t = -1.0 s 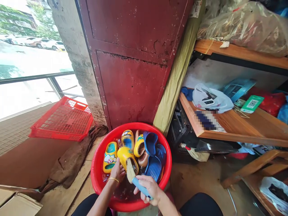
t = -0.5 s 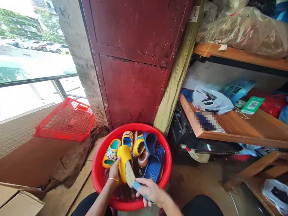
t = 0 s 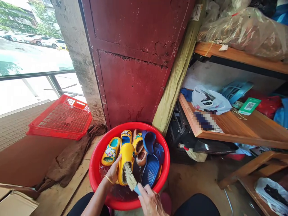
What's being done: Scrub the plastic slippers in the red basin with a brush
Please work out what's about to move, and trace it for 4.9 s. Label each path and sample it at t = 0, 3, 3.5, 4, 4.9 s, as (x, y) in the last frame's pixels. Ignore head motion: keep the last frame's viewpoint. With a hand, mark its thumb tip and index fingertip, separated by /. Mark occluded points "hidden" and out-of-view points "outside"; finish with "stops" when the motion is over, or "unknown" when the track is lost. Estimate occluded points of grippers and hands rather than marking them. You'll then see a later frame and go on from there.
scrub brush with blue handle: (133, 182) (134, 163) (140, 188) (149, 169) (146, 166)
plain yellow slipper: (126, 163) (126, 171) (124, 172) (125, 166) (126, 154)
left hand: (123, 154)/(129, 156) (125, 162)/(126, 161) (122, 161)/(123, 161) unknown
right hand: (141, 198)/(137, 184) (139, 175)/(135, 168) (153, 207)/(146, 199) (157, 185)/(153, 175) (154, 185)/(151, 174)

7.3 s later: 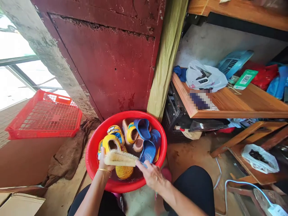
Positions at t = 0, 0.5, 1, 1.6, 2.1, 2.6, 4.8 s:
scrub brush with blue handle: (127, 160) (132, 165) (131, 159) (148, 160) (147, 157) (148, 156) (142, 143)
plain yellow slipper: (112, 148) (116, 144) (119, 147) (125, 141) (130, 136) (122, 132) (119, 132)
yellow cartoon slipper with teal insole: (124, 170) (124, 170) (124, 170) (124, 170) (124, 170) (124, 170) (128, 149)
left hand: (106, 145)/(116, 141) (109, 144)/(118, 142) (117, 144)/(120, 144) unknown
right hand: (146, 173)/(136, 162) (146, 184)/(140, 171) (139, 168)/(131, 166) (159, 170)/(152, 169) (157, 174)/(152, 168) (157, 171)/(152, 168) (149, 157)/(146, 147)

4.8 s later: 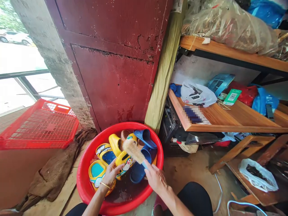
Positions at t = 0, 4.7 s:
scrub brush with blue handle: (139, 156) (134, 165)
yellow cartoon slipper with teal insole: (98, 175) (117, 184)
yellow cartoon slipper with teal insole: (124, 163) (118, 141)
left hand: (126, 166)/(125, 161) (116, 183)/(110, 182)
right hand: (146, 172)/(142, 161) (143, 181)/(140, 170)

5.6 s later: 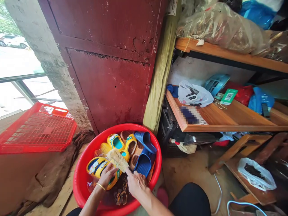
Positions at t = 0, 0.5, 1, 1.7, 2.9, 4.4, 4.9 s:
scrub brush with blue handle: (122, 164) (129, 175) (129, 161) (137, 164) (138, 161) (148, 146) (149, 136)
yellow cartoon slipper with teal insole: (112, 175) (116, 170) (115, 170) (126, 172) (129, 166) (123, 158) (117, 143)
left hand: (118, 169)/(117, 165) (115, 166)/(115, 165) (121, 164)/(118, 169) (123, 184)/(114, 167) (119, 180)/(121, 163) (121, 171)/(117, 161) (117, 144)/(108, 142)
right hand: (131, 179)/(126, 169) (139, 192)/(133, 181) (138, 180)/(135, 167) (147, 178)/(143, 170) (147, 158)/(144, 159) (163, 154)/(156, 148) (153, 147)/(151, 143)

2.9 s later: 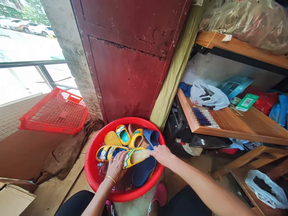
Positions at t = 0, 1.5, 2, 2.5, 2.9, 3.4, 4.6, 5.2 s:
scrub brush with blue handle: (144, 154) (155, 141) (157, 132) (158, 133) (151, 135) (152, 140) (131, 153) (146, 140)
yellow cartoon slipper with teal insole: (134, 157) (129, 148) (126, 134) (126, 142) stops
dark blue slide slipper: (144, 172) (144, 172) (144, 172) (145, 163) (128, 153) hidden (132, 155) (132, 153)
left hand: (124, 168)/(127, 153) (127, 160)/(124, 151) (126, 135)/(117, 131) (148, 161)/(144, 161) (128, 157)/(121, 158) unknown
right hand: (154, 153)/(150, 153) (169, 151)/(163, 144) (160, 143)/(158, 139) (161, 144)/(158, 139) (154, 148)/(151, 142) (156, 153)/(153, 147) (147, 162)/(140, 155) (154, 152)/(150, 145)

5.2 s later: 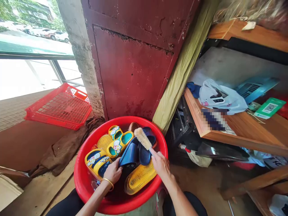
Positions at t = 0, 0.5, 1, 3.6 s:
scrub brush with blue handle: (146, 142) (127, 170) (125, 157) (142, 162)
dark blue slide slipper: (129, 155) (124, 152) (119, 149) (106, 147)
dark blue slide slipper: (147, 148) (147, 148) (147, 148) (121, 145)
right hand: (153, 157)/(150, 148) (141, 187)/(132, 177) (130, 174)/(125, 164) (154, 179)/(147, 175)

